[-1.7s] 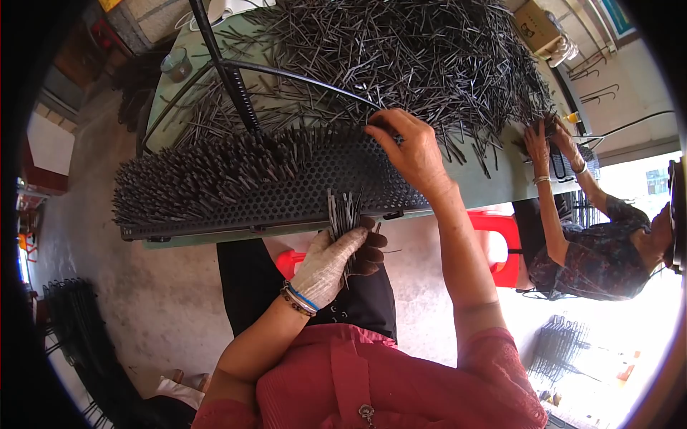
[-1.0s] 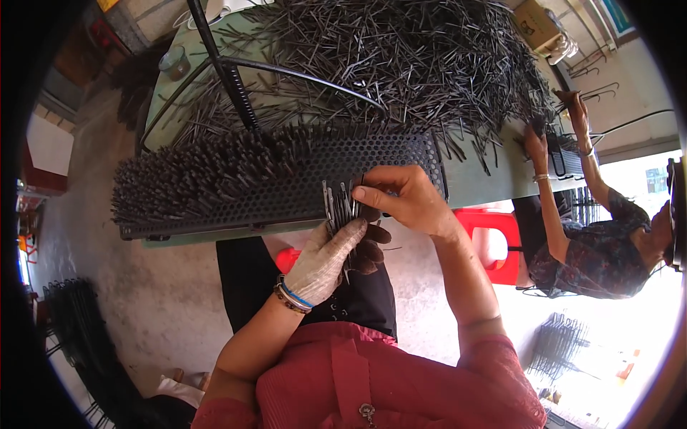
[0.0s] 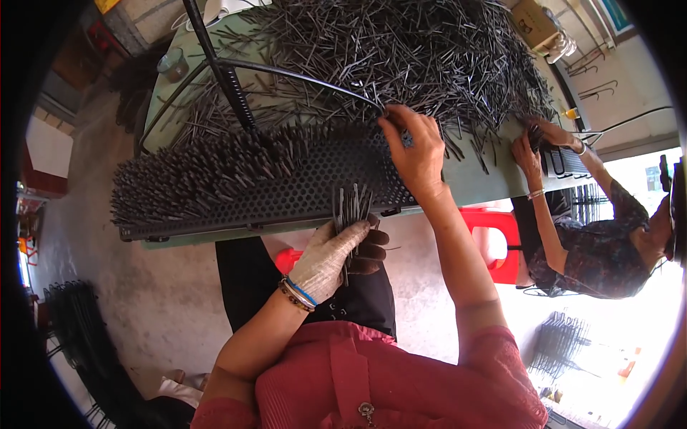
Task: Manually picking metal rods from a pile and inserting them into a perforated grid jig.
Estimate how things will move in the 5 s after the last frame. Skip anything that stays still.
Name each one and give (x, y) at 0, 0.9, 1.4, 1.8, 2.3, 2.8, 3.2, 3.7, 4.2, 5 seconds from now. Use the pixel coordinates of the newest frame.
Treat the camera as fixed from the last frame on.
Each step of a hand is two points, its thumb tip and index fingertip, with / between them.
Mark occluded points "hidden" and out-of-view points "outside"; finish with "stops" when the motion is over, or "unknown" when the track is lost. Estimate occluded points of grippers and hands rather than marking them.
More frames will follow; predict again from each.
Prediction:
right hand: (385, 122)/(392, 108) (420, 123)/(421, 114) (401, 118)/(403, 106) (393, 124)/(392, 113) (368, 186)/(364, 185) (395, 162)/(384, 165) (421, 113)/(423, 102) (407, 123)/(410, 111) (375, 198)/(376, 198) (420, 120)/(429, 112)

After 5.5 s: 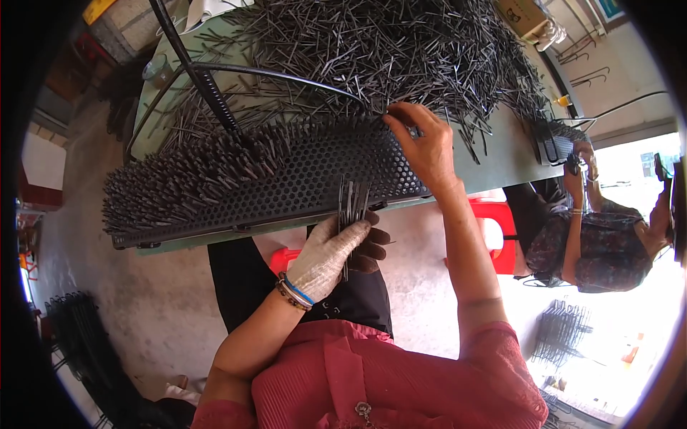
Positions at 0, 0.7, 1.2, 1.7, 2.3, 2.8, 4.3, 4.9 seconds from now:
bundle of dark metal rods: (352, 210) (348, 210) (346, 206) (342, 211) (350, 213) (347, 212) (325, 210) (314, 209)
left hand: (364, 222)/(376, 221) (360, 217)/(371, 217) (357, 218)/(368, 216) (358, 216)/(373, 213) (365, 223)/(378, 222) (363, 223)/(375, 222) (343, 220)/(360, 215) (331, 215)/(351, 213)
right hand: (392, 117)/(396, 104) (406, 110)/(406, 99) (380, 147)/(385, 136) (411, 150)/(404, 142) (428, 107)/(427, 99) (422, 111)/(422, 102) (341, 184)/(341, 183) (327, 108)/(329, 99)

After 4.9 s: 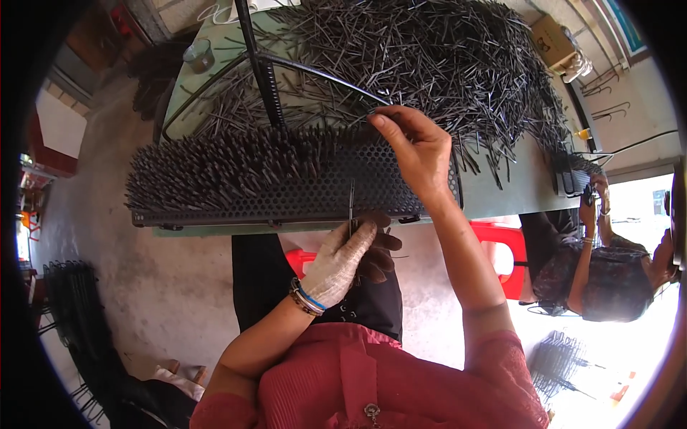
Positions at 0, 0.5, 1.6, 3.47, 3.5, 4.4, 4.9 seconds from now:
bundle of dark metal rods: (351, 214) (353, 214) (352, 216) (350, 223) (349, 223) (364, 220) (364, 217)
left hand: (368, 222)/(384, 222) (371, 225)/(386, 226) (371, 227)/(385, 229) (354, 221)/(375, 231) (353, 222)/(375, 233) (368, 233)/(384, 234) (365, 225)/(384, 227)
right hand: (378, 120)/(379, 111) (363, 124)/(367, 112) (358, 132)/(360, 121) (365, 141)/(363, 129) (363, 143)/(360, 131) (384, 125)/(388, 109) (364, 198)/(363, 187)

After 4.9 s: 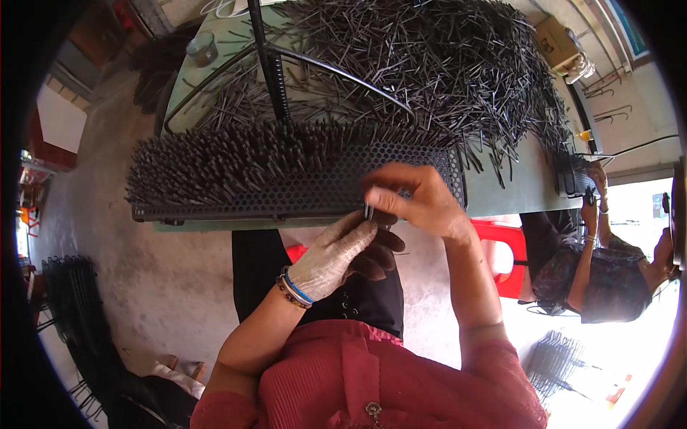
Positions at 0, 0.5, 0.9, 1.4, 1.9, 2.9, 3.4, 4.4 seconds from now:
left hand: (371, 221)/(388, 224) (385, 237)/(394, 231) (382, 237)/(392, 230) (383, 239)/(390, 233) (389, 235)/(398, 227) (454, 128)/(444, 79) (446, 104)/(445, 74) (403, 99)/(401, 74)
right hand: (370, 194)/(368, 183) (410, 117)/(410, 113) (399, 123)/(400, 113) (392, 126)/(393, 115) (431, 119)/(432, 111) (477, 174)/(475, 177) stops

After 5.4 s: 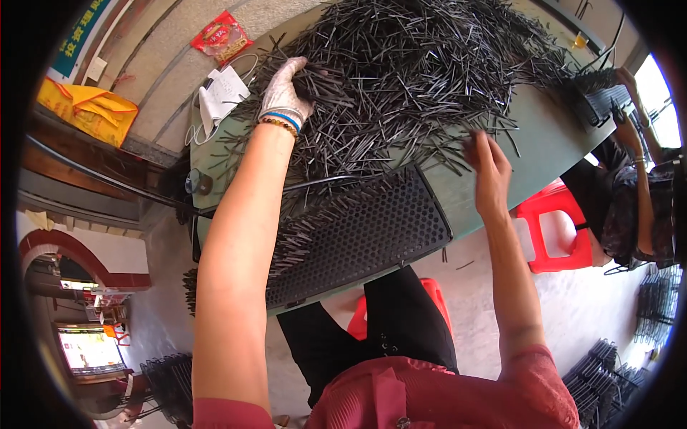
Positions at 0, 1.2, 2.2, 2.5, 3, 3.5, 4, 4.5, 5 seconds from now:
thick bundle of dark metal rods: (318, 86) (325, 117) (342, 308) (344, 312) (343, 313) (334, 321) (343, 314) stops
left hand: (299, 58)/(303, 59) (326, 91)/(337, 93) (351, 326)/(367, 301) (356, 327)/(366, 305) (350, 328)/(361, 300) (331, 338)/(352, 306) (335, 303)/(357, 302) (350, 314)/(362, 306) (351, 316)/(360, 308)
right hand: (480, 135)/(469, 131) (333, 71)/(330, 88) (348, 247)/(351, 242) (340, 211)/(342, 202) (313, 209)/(316, 197) (305, 219)/(309, 208) (311, 218)/(304, 203) (314, 221)/(305, 211) (318, 215)/(311, 202)

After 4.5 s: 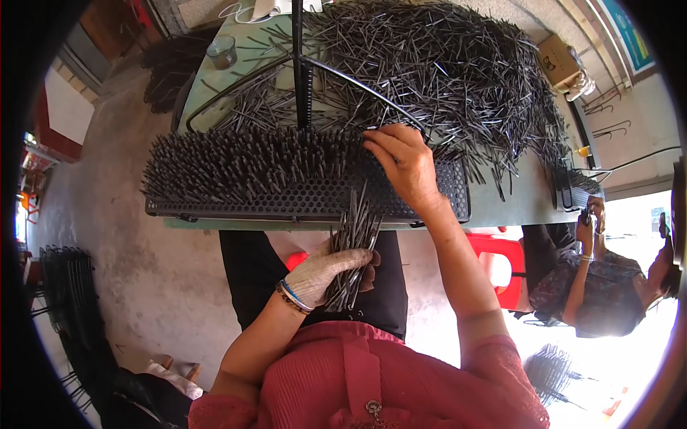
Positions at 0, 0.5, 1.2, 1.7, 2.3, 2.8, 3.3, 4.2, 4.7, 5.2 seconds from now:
thick bundle of dark metal rods: (352, 249) (352, 249) (347, 250) (353, 244) (345, 251) (344, 254) (302, 258) (346, 247) stops
left hand: (366, 253)/(372, 250) (367, 255)/(371, 251) (364, 270)/(365, 253) (366, 261)/(373, 247) (361, 270)/(363, 248) (357, 280)/(360, 249) (318, 289)/(326, 253) (360, 255)/(367, 245) stops
right hand: (372, 146)/(371, 133) (376, 143)/(376, 129) (351, 191)/(355, 185) (401, 134)/(408, 128) (391, 150)/(398, 144) (362, 186)/(375, 182) (363, 219)/(357, 201) (378, 144)/(382, 118) (380, 145)/(388, 121) (369, 155)/(370, 137)

